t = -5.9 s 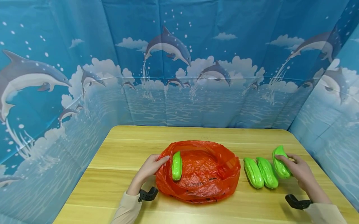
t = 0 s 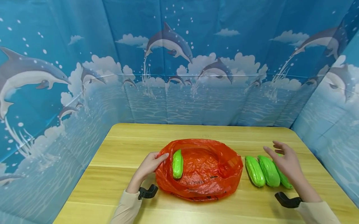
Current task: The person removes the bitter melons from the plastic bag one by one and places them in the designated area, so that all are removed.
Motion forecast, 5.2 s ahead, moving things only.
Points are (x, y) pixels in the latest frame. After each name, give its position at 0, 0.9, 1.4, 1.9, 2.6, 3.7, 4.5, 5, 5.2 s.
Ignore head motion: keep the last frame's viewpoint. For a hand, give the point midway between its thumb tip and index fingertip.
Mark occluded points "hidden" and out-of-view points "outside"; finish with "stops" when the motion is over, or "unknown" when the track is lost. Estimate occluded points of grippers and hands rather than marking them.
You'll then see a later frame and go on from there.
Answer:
right hand: (275, 144) (246, 138) (232, 139) (217, 140) (205, 144) (192, 151) (190, 155) (187, 159) (186, 159)

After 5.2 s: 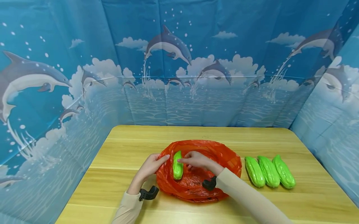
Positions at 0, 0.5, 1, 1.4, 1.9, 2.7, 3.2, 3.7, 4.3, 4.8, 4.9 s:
green bitter melon: (178, 166) (178, 166) (177, 165) (177, 165) (178, 165) (179, 166) (180, 165) (184, 164) (188, 164) (193, 161) (194, 159)
right hand: (186, 160) (185, 162) (185, 162) (184, 161) (184, 162) (185, 163) (186, 162) (189, 160) (193, 160) (198, 156) (199, 155)

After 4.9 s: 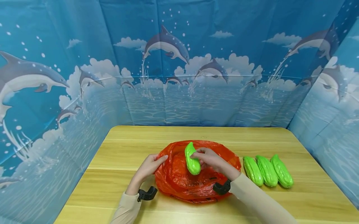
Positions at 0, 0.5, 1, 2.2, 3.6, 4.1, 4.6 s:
green bitter melon: (192, 159) (196, 156) (201, 155) (211, 148) (224, 143) (233, 142) (241, 140)
right hand: (198, 154) (202, 152) (207, 150) (218, 143) (233, 137) (240, 136) (249, 135)

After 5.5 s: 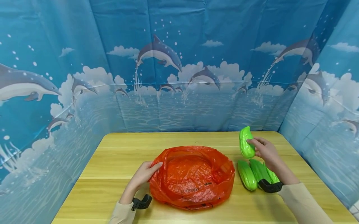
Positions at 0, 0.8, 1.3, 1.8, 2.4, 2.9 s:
green bitter melon: (247, 143) (256, 145) (263, 146) (270, 148) (274, 150) (279, 155)
right hand: (256, 138) (265, 140) (272, 142) (279, 143) (281, 145) (289, 151)

